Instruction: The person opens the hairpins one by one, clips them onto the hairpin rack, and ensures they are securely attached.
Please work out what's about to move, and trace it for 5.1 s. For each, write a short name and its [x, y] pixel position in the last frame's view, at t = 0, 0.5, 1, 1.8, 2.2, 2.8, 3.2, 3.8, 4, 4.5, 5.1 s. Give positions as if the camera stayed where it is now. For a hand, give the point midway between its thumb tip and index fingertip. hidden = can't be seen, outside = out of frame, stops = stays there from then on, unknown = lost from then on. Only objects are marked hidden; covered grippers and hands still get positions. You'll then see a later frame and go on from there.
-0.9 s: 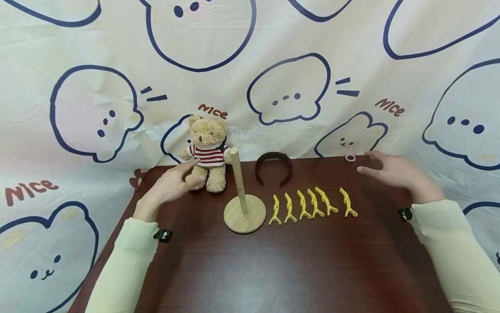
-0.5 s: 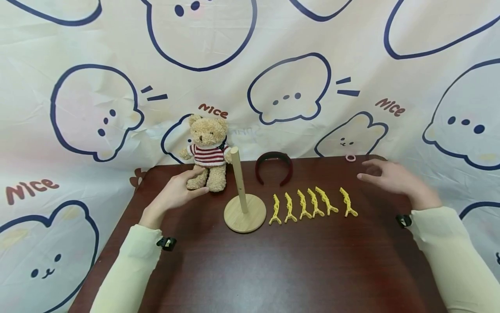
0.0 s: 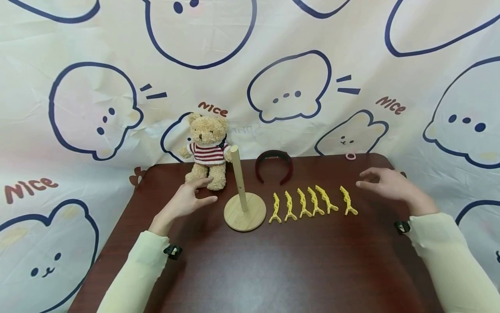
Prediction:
yellow hair clip: [347, 200] [347, 200] [347, 200] [347, 200] [347, 199] [347, 198] [348, 196] [343, 193] [340, 192] [325, 193] [307, 194]
left hand: [210, 188] [217, 196] [224, 203] unknown
right hand: [353, 180] [350, 193] [347, 203] [344, 211] [346, 215] [348, 213] [351, 208] [349, 200] [346, 199] [332, 199] [315, 201]

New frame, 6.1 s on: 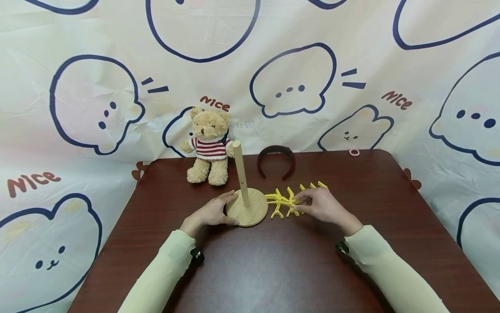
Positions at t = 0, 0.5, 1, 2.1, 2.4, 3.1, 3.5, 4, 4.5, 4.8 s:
yellow hair clip: [281, 199] [268, 200] [260, 200] [251, 199] stops
right hand: [289, 206] [275, 207] [265, 206] [258, 202] [258, 201] [259, 200] [267, 199] [280, 197] [296, 195] [308, 195]

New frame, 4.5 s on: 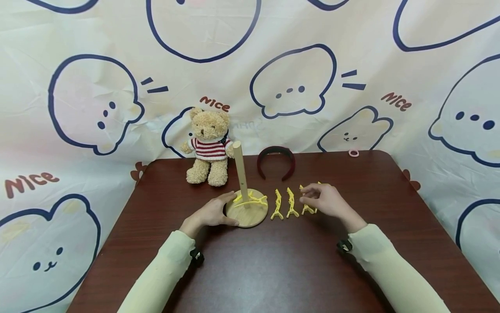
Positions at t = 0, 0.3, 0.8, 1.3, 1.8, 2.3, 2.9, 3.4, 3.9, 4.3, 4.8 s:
yellow hair clip: [320, 183] [320, 183] [320, 183] [329, 196] [329, 195] [331, 192] [326, 187] [312, 188] [294, 191] [282, 193] [269, 193]
right hand: [296, 196] [308, 196] [325, 199] [326, 205] [330, 208] [333, 204] [330, 196] [318, 195] [301, 199] [291, 200] [278, 201]

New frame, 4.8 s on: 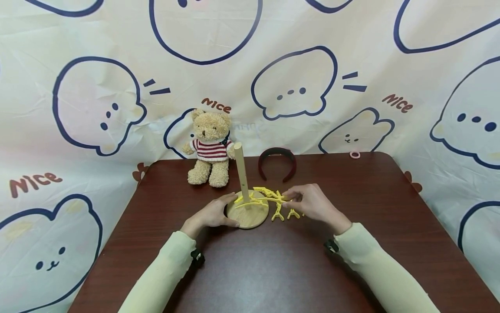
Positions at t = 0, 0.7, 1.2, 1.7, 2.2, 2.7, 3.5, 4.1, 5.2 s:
yellow hair clip: [270, 194] [256, 193] [252, 192] stops
right hand: [279, 202] [264, 199] [260, 198] [258, 197] [258, 197] [263, 195] [290, 198] [310, 203] [320, 207]

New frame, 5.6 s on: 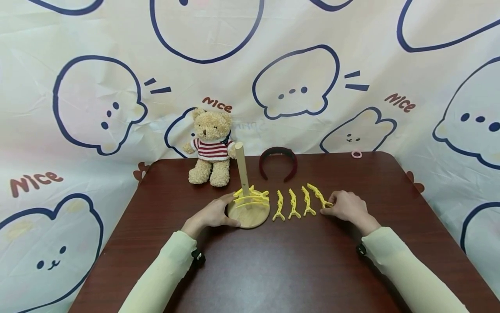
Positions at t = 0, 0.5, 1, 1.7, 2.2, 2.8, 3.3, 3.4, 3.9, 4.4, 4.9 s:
yellow hair clip: [320, 196] [322, 193] [316, 188] [299, 188] [290, 187] [274, 187] [263, 186] [260, 186] [253, 186] stops
right hand: [321, 209] [326, 203] [322, 195] [308, 194] [299, 195] [283, 194] [270, 193] [268, 193] [262, 191] stops

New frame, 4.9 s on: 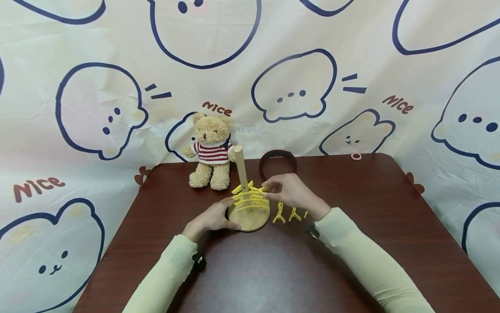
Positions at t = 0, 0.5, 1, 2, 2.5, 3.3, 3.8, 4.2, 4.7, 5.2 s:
yellow hair clip: [306, 214] [306, 214] [306, 214] [307, 201] [307, 202] [307, 199] [309, 197] [308, 192] [301, 187] [291, 180]
right hand: [259, 193] [260, 193] [275, 195] [301, 211] [304, 214] [310, 213] [313, 208] [314, 199] [308, 192] [301, 189]

